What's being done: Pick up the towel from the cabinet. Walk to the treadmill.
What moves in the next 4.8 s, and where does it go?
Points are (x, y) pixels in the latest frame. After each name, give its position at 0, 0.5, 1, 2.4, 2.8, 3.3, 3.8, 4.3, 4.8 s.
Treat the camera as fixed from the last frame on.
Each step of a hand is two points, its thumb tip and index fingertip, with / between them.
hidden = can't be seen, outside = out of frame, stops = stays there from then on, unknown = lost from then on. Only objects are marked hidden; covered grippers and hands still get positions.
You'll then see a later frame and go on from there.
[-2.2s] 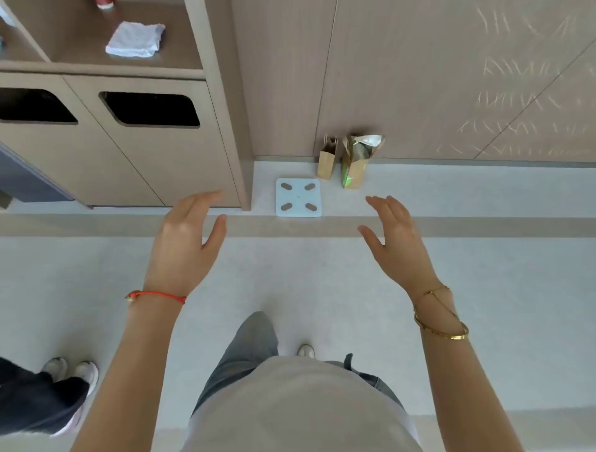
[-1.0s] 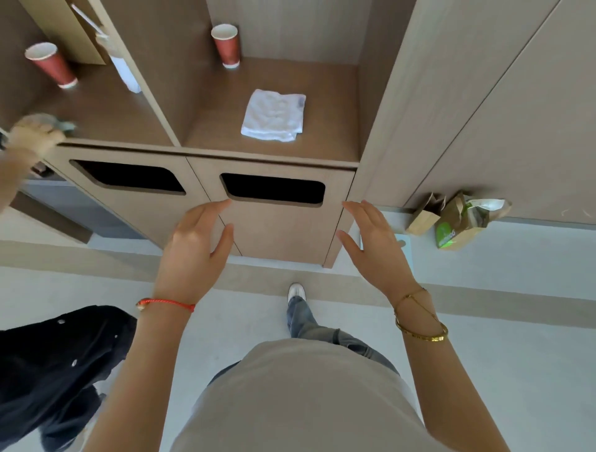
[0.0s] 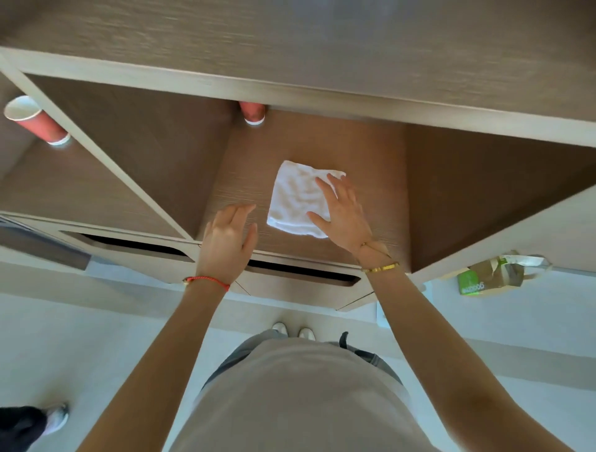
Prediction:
white towel: (303, 199) (303, 199) (326, 230) outside outside hidden hidden hidden hidden
left hand: (249, 228)/(250, 208) (253, 227)/(255, 211) (261, 229)/(266, 214) outside outside unknown
right hand: (310, 211)/(320, 179) (300, 215)/(312, 192) (336, 244)/(345, 232) outside outside unknown

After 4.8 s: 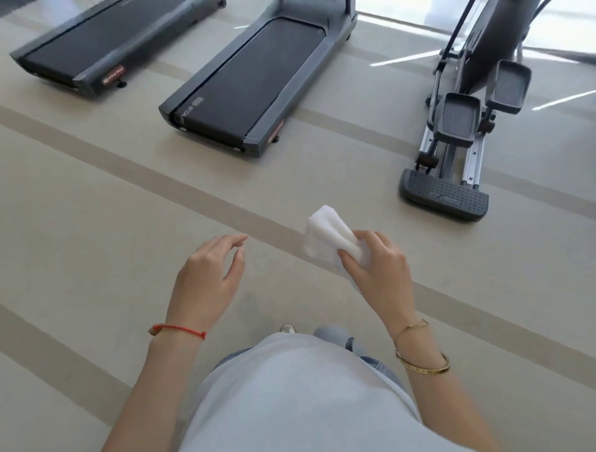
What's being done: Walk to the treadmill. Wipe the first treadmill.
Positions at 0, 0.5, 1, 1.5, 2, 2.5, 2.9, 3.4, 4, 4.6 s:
white towel: (332, 238) (344, 139) (370, 52) (378, 12) outside outside outside outside outside outside
left hand: (237, 252)/(244, 240) (278, 128)/(282, 124) (315, 43)/(317, 41) outside outside outside outside outside outside outside
right hand: (342, 252)/(351, 239) (353, 147)/(359, 139) (378, 57)/(383, 51) (384, 15)/(389, 11) outside outside outside outside outside outside

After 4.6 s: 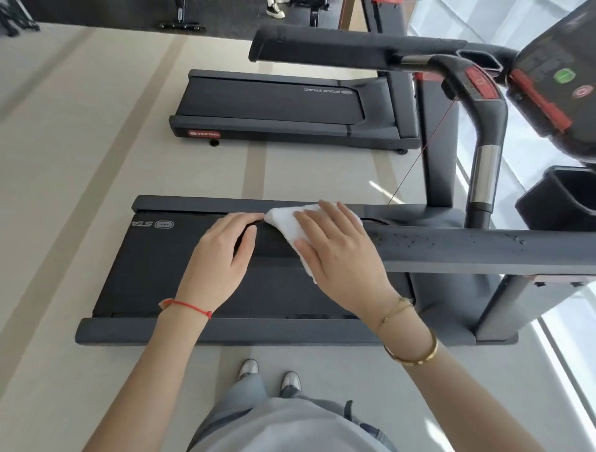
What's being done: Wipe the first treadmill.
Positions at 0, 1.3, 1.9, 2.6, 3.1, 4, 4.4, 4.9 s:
white towel: (303, 228) (287, 233) (273, 232) (324, 238) (359, 241) (356, 239) (340, 237) (337, 236)
left hand: (248, 228)/(260, 217) (231, 238)/(238, 216) (220, 254)/(223, 234) (230, 237)/(237, 216) (264, 223)/(273, 215) stops
right hand: (304, 235)/(306, 217) (262, 209)/(273, 229) (238, 225)/(252, 219) (293, 231)/(307, 218) (337, 223)/(344, 217) (334, 230)/(338, 220) (316, 220)/(320, 226) (312, 221)/(315, 225)

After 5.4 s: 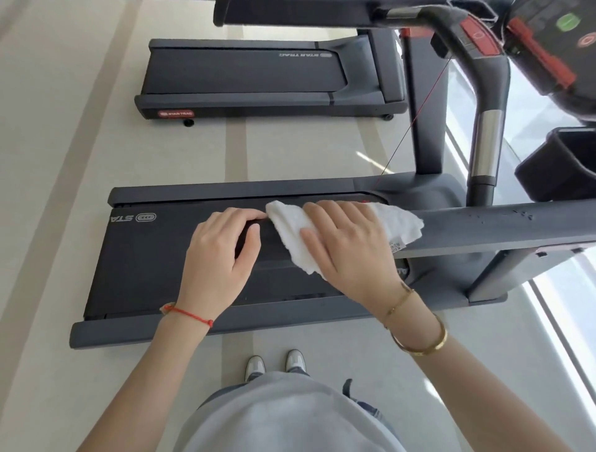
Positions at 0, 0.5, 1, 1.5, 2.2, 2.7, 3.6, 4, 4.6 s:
white towel: (339, 231) (352, 231) (404, 231) (472, 226) (553, 220) (557, 219) outside outside (556, 223)
left hand: (252, 224)/(264, 219) (258, 220)/(267, 220) (338, 220)/(339, 219) (390, 219)/(390, 213) (496, 206)/(481, 211) (491, 202)/(474, 215) (491, 204)/(482, 215) (492, 204)/(481, 215) (469, 210)/(464, 209)
right hand: (308, 220)/(313, 215) (324, 219)/(327, 215) (382, 219)/(374, 213) (457, 215)/(451, 201) (533, 201)/(526, 217) (538, 205)/(520, 209) (590, 198)/(563, 199) (593, 204)/(569, 195) (547, 221)/(522, 199)

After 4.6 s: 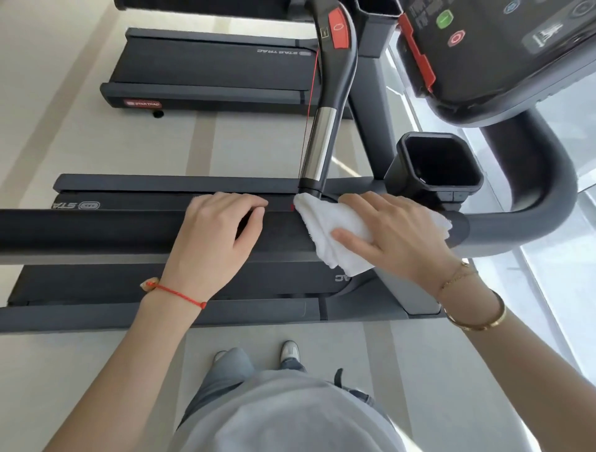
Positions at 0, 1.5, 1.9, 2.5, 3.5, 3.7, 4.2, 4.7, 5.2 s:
white towel: (363, 231) (95, 226) (234, 227) (396, 227) (471, 180) (463, 171) (457, 165) (423, 158) (438, 160)
left hand: (256, 210)/(262, 209) outside/(20, 202) (150, 220)/(165, 208) (332, 215)/(326, 220) (418, 168)/(402, 149) (417, 164)/(399, 136) (419, 162)/(401, 132) (419, 162)/(398, 140) (419, 164)/(400, 137)
right hand: (338, 228)/(346, 203) (55, 230)/(88, 197) (210, 230)/(231, 200) (375, 243)/(381, 206) (467, 169)/(467, 159) (452, 156)/(450, 141) (452, 155)/(442, 126) (410, 143)/(389, 130) (432, 147)/(414, 122)

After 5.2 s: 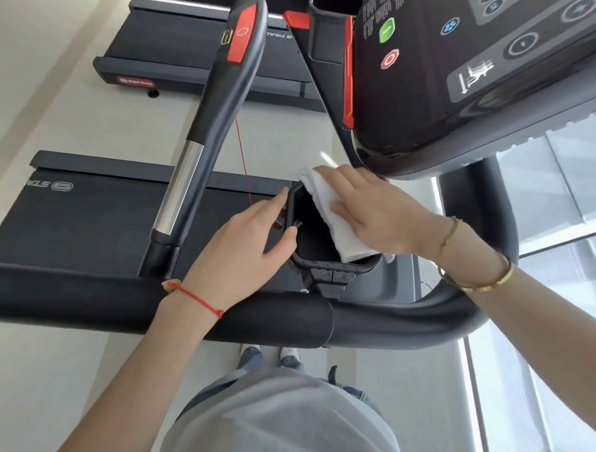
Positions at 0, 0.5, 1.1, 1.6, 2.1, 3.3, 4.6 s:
white towel: (339, 216) (358, 223) (367, 236) (347, 215) (328, 209) (352, 218) (383, 243)
left hand: (294, 226)/(289, 184) (295, 226)/(289, 180) (294, 223)/(291, 181) (294, 227)/(288, 184) (295, 227)/(292, 185) (299, 218)/(293, 174) (299, 219)/(303, 189)
right hand: (332, 199)/(315, 163) (352, 222)/(351, 168) (358, 226)/(369, 217) (344, 199)/(336, 167) (329, 195)/(313, 164) (354, 211)/(348, 168) (390, 241)/(380, 211)

